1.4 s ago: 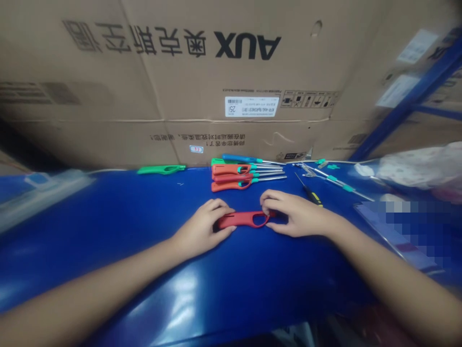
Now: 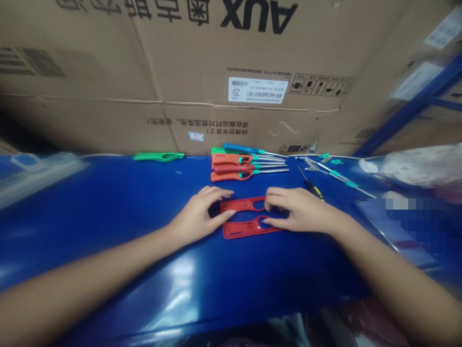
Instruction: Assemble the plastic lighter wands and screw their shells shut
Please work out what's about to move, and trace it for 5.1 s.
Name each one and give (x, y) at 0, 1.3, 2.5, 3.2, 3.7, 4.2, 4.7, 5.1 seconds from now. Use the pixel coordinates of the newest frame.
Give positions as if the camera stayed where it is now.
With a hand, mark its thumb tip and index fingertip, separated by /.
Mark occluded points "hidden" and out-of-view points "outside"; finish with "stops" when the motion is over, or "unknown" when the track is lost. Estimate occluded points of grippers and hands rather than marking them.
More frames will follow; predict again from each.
red lighter shell half with long tip: (249, 228) (247, 227) (249, 225) (240, 218) (238, 219) (237, 221) stops
red lighter shell half: (243, 204) (242, 205) (235, 199) stops
metal lighter wand with teal collar and wires: (352, 184) (352, 184) (343, 171) (280, 192) (285, 197) (284, 201) (282, 212) (283, 214)
left hand: (233, 211)/(235, 195) (231, 222)/(236, 213) (236, 234)/(241, 222) (233, 228)/(237, 209) (232, 229)/(243, 216) (233, 225)/(240, 215) (232, 215)/(232, 212) (234, 220)/(236, 219)
right hand: (266, 221)/(269, 214) (262, 219)/(262, 219) (333, 169)/(334, 164) (266, 191)/(263, 188) (267, 193)/(265, 196) (266, 200)/(264, 203) (264, 217)/(264, 219) (269, 218)/(268, 222)

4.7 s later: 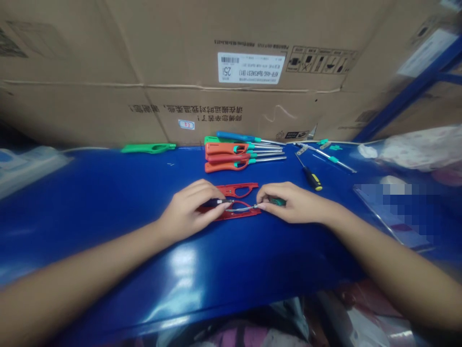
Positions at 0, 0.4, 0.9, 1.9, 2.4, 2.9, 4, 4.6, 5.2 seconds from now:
metal lighter wand with teal collar and wires: (278, 201) (279, 203) (276, 209) (272, 206) (268, 212) (273, 209) (270, 213) stops
left hand: (227, 207)/(226, 203) (229, 211)/(231, 210) (229, 212)/(231, 209) (229, 210)/(233, 208) (231, 221)/(237, 210) (235, 219)/(240, 211) (232, 218)/(242, 211) stops
right hand: (260, 207)/(260, 209) (265, 208)/(264, 211) (263, 211)/(267, 215) (257, 209)/(252, 207) (259, 215)/(258, 216) (252, 211)/(265, 219) (262, 222)/(254, 219) (260, 218)/(257, 215) (260, 217)/(254, 213)

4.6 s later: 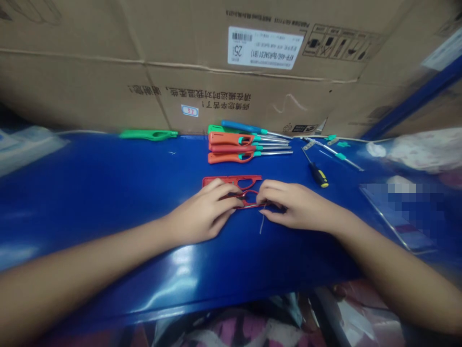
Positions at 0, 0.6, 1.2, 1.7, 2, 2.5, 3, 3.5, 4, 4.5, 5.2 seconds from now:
metal lighter wand with teal collar and wires: (274, 204) (275, 204) (275, 205) (276, 205) (275, 205) (280, 205) (293, 197) stops
teal plastic trigger: (343, 145) (343, 145) (343, 145) (343, 145) (343, 145) (343, 145) (345, 143) (347, 141) (313, 143) (300, 155) (280, 173)
right hand: (264, 212)/(261, 209) (264, 211)/(258, 207) (264, 209)/(257, 206) (262, 211)/(256, 207) (261, 208)/(258, 210) (263, 207)/(258, 209) (314, 146)/(309, 139) (334, 146)/(339, 141) (314, 144)/(310, 143) (275, 170)/(271, 169) (282, 183)/(276, 173)

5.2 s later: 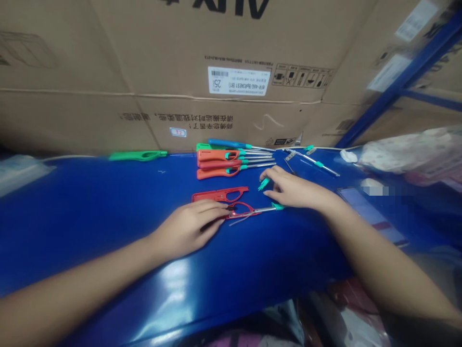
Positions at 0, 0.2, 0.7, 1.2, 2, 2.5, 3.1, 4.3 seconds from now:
red lighter shell half with long tip: (234, 211) (233, 211) (233, 212) (226, 214) (222, 217) (219, 218) (219, 219) (225, 219)
teal plastic trigger: (264, 184) (264, 184) (259, 189) (241, 207) (234, 212) stops
right hand: (268, 193)/(262, 185) (269, 189)/(265, 184) (265, 193)/(268, 190) (251, 206)/(251, 209) (246, 213)/(247, 215) (246, 212)/(247, 219) (246, 215)/(244, 218) (242, 211)/(244, 215)

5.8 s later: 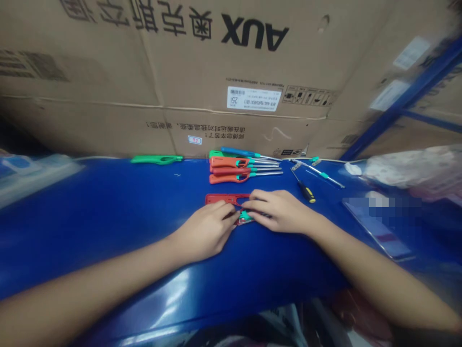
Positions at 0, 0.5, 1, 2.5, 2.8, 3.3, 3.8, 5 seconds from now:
small clear gas tank: hidden (299, 161) (272, 178) (230, 219) (229, 220) (233, 214) (231, 218) (229, 207)
left hand: (235, 225)/(240, 219) (233, 226)/(244, 213) (236, 228)/(245, 205) (226, 219)/(228, 220) (221, 218)/(226, 222) (234, 220)/(232, 222) (236, 225)/(230, 228) (233, 212)/(237, 213)
right hand: (250, 214)/(243, 208) (306, 168)/(297, 164) (274, 179)/(275, 177) (249, 226)/(247, 226) (247, 224)/(247, 227) (245, 212)/(251, 220) (243, 219)/(248, 223) (245, 211)/(241, 220)

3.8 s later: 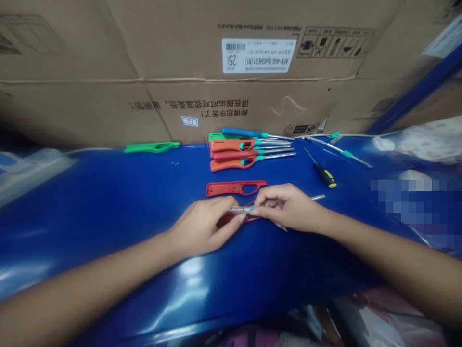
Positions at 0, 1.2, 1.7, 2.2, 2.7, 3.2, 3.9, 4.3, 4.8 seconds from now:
small clear gas tank: (236, 210) (232, 198) (233, 200) (237, 203) (237, 204) stops
left hand: (242, 219)/(236, 221) (237, 204)/(242, 205) (236, 203)/(237, 211) (239, 206)/(242, 211) (238, 208)/(242, 212) (239, 209)/(243, 213) (240, 210)/(245, 214) stops
right hand: (250, 213)/(256, 216) (251, 204)/(248, 212) (251, 205)/(254, 205) (250, 206)/(256, 211) stops

